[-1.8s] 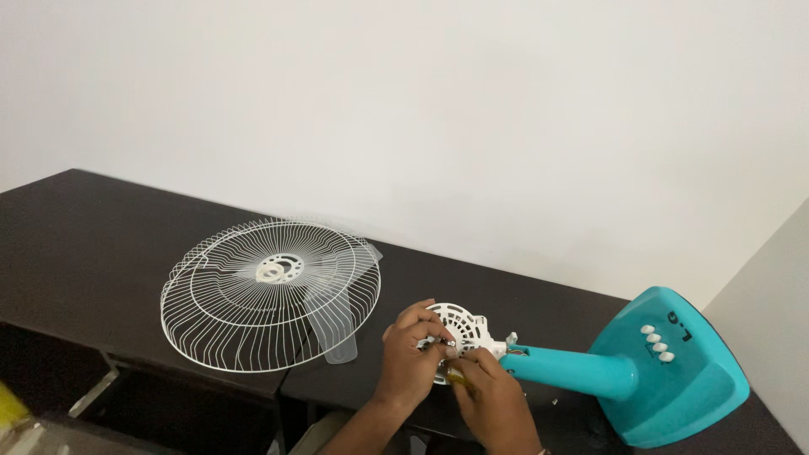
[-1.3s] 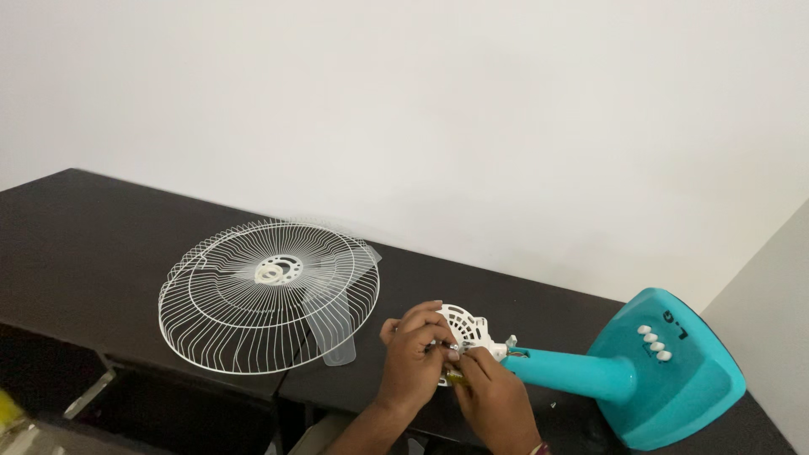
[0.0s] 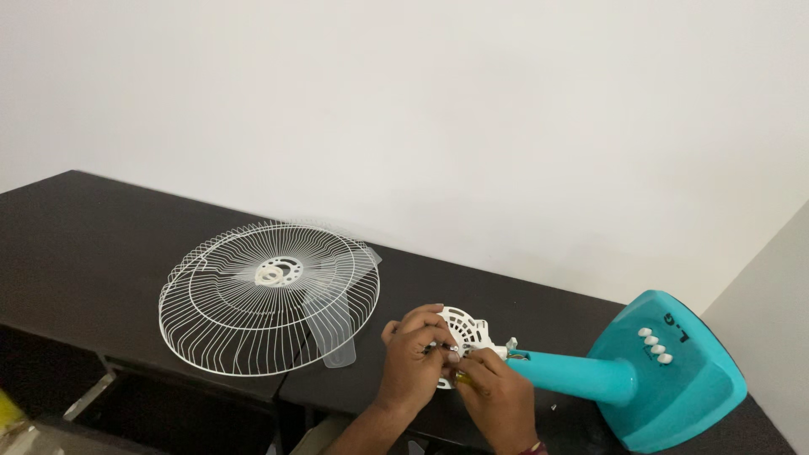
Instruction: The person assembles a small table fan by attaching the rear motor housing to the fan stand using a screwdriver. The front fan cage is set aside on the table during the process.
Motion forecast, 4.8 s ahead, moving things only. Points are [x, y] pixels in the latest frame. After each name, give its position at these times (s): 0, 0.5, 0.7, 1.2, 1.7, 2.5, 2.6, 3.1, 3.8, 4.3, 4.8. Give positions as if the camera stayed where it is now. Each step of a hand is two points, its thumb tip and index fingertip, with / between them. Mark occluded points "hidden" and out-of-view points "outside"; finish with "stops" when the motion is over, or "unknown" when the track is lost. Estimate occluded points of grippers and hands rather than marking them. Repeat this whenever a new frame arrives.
yellow-handled screwdriver: [460, 375] [462, 378] [460, 374] [455, 387] [448, 394] [452, 396] [449, 392] [448, 387] [450, 402] [449, 398] [457, 391]

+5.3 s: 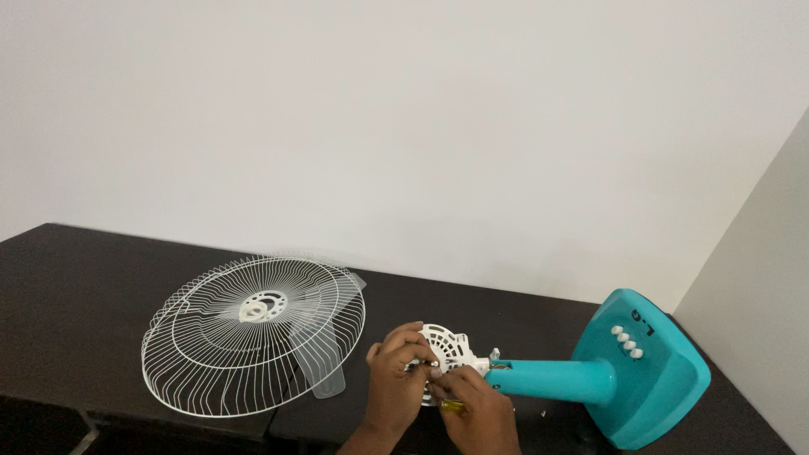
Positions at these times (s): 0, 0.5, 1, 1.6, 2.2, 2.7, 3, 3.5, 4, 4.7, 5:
teal table fan body with white motor housing: [555, 379] [556, 379] [557, 379] [556, 382] [556, 381] [556, 381] [556, 382] [557, 384] [528, 379] [544, 383] [550, 356]
yellow-handled screwdriver: [450, 406] [452, 398] [449, 406] [458, 410] [434, 407] [430, 409] [428, 410] [436, 427] [540, 358] [534, 346] [564, 326]
left hand: [432, 366]/[435, 368] [433, 367]/[434, 368] [434, 369]/[434, 369] [435, 372]/[433, 372] [434, 370]/[435, 371] [434, 370]/[435, 370] [434, 371]/[436, 372] [437, 373]/[438, 373] [437, 365]/[436, 368] [440, 344]/[440, 333] [499, 316]/[500, 319]
right hand: [435, 398]/[435, 376] [436, 394]/[432, 371] [431, 398]/[441, 383] [441, 403]/[444, 381] [431, 396]/[443, 388] [429, 400]/[439, 381] [428, 406]/[440, 387] [436, 413]/[443, 409] [539, 358]/[531, 342] [536, 353]/[542, 341] [562, 322]/[565, 314]

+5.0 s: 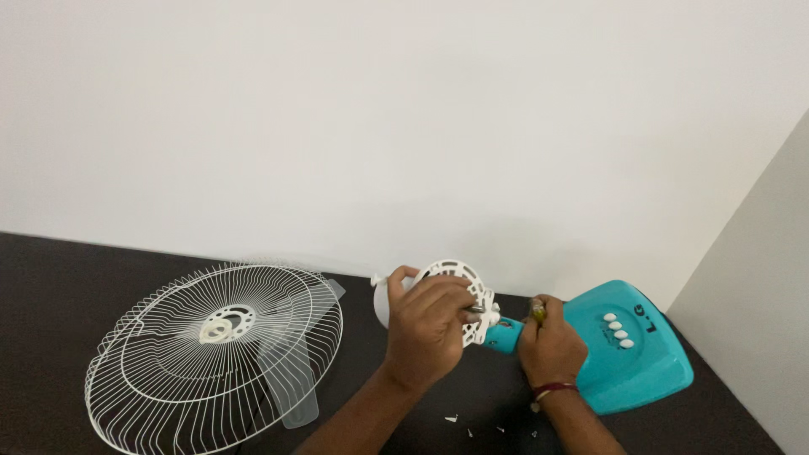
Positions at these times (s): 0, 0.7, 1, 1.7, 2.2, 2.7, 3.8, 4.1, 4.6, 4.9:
teal table fan body with white motor housing: [525, 339] [481, 320] [450, 322] [420, 329] [440, 330] [435, 328] [435, 318] stops
yellow-handled screwdriver: [537, 311] [512, 302] [520, 345] [466, 368] [458, 363] [474, 327] [498, 257] [504, 252] stops
left hand: [473, 302]/[474, 304] [544, 269]/[544, 273] [494, 249]/[513, 248] [423, 243]/[434, 243] [440, 251]/[438, 231] [443, 256]/[441, 240] [444, 245]/[439, 245] [455, 248]/[442, 245] stops
right hand: [535, 307]/[537, 300] [497, 289]/[487, 295] [505, 340]/[508, 350] [455, 367]/[446, 376] [440, 362]/[439, 371] [444, 316]/[441, 308] [475, 248]/[489, 267] [480, 246]/[486, 259] [480, 251]/[485, 256] [481, 247]/[484, 253]

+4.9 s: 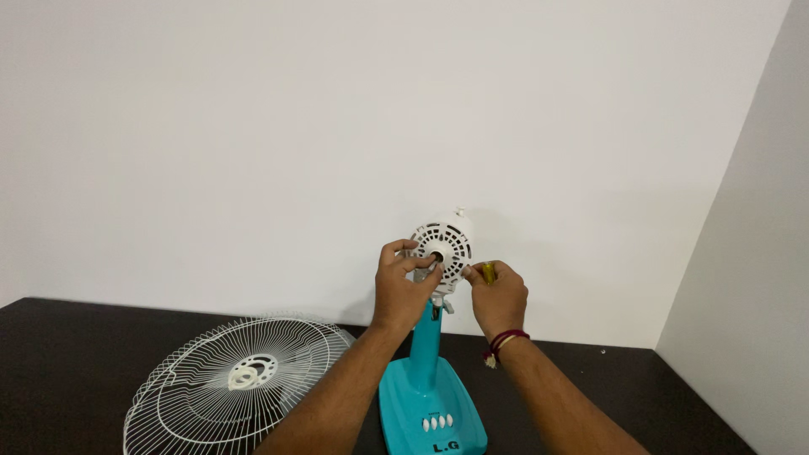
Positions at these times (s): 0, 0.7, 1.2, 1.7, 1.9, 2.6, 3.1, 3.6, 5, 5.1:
left hand: [441, 269]/[435, 263] [443, 271]/[434, 264] [448, 274]/[423, 245] [456, 264]/[441, 228] [452, 261]/[442, 228] [452, 261]/[442, 228] [457, 265]/[444, 230] [458, 270]/[450, 230] [455, 272]/[457, 242] [455, 285]/[458, 243]
right hand: [466, 269]/[471, 275] [468, 266]/[475, 266] [468, 263]/[473, 263] [467, 261]/[476, 259] [466, 261]/[475, 258] [462, 262]/[463, 255] [467, 259]/[468, 253] [467, 259]/[469, 254] [466, 264]/[471, 261] [465, 264]/[470, 262]

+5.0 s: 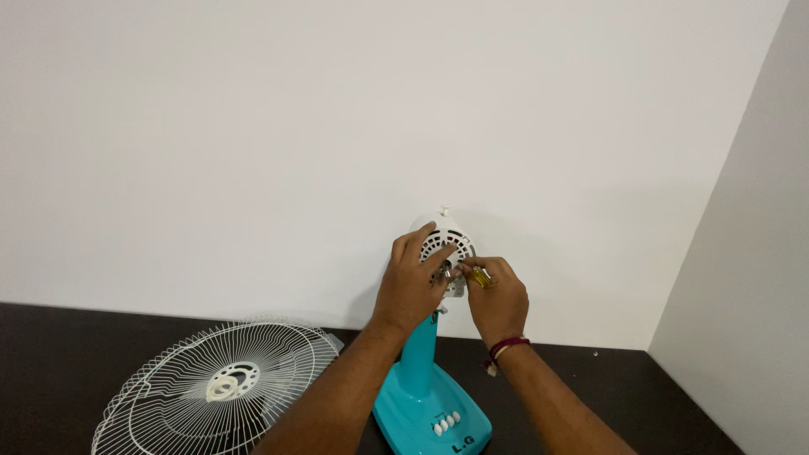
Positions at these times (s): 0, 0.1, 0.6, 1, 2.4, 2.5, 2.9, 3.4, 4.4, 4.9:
yellow-handled screwdriver: [482, 277] [479, 278] [482, 284] [475, 296] [471, 358] [475, 348] [491, 308] [487, 310] [485, 272] [483, 270]
left hand: [452, 277]/[454, 246] [452, 290]/[456, 247] [448, 283]/[450, 241] [447, 284]/[442, 243] [440, 357]/[429, 341] [438, 349]/[429, 327] [443, 297]/[430, 268] [454, 276]/[446, 260] [446, 287]/[446, 281] [455, 290]/[450, 280]
right hand: [463, 269]/[468, 265] [463, 269]/[468, 266] [465, 269]/[471, 269] [463, 291]/[468, 293] [449, 352]/[448, 347] [451, 344]/[451, 337] [466, 304]/[466, 303] [464, 301]/[463, 300] [467, 268]/[470, 265] [469, 269]/[469, 263]

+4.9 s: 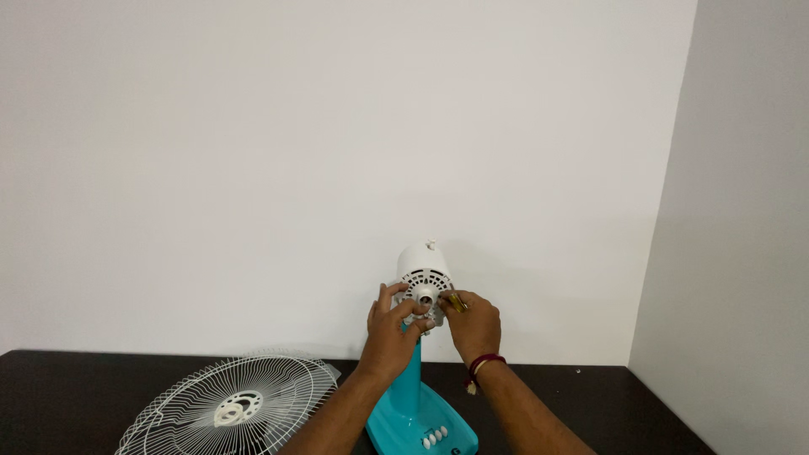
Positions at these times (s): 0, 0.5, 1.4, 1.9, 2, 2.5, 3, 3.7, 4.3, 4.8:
yellow-handled screwdriver: [456, 302] [452, 306] [456, 308] [452, 305] [451, 306] [452, 309] [445, 324] stops
left hand: [430, 323]/[426, 314] [432, 321]/[427, 315] [436, 319]/[432, 312] [436, 318]/[432, 311] [436, 318]/[432, 313] [437, 319]/[431, 310] [434, 317]/[428, 311] [421, 320]/[405, 281] [422, 333]/[403, 282] [420, 335]/[404, 283]
right hand: [443, 302]/[444, 296] [443, 302]/[450, 301] [443, 302]/[449, 300] [443, 304]/[447, 300] [444, 304]/[449, 300] [442, 307]/[450, 303] [431, 320]/[441, 315] stops

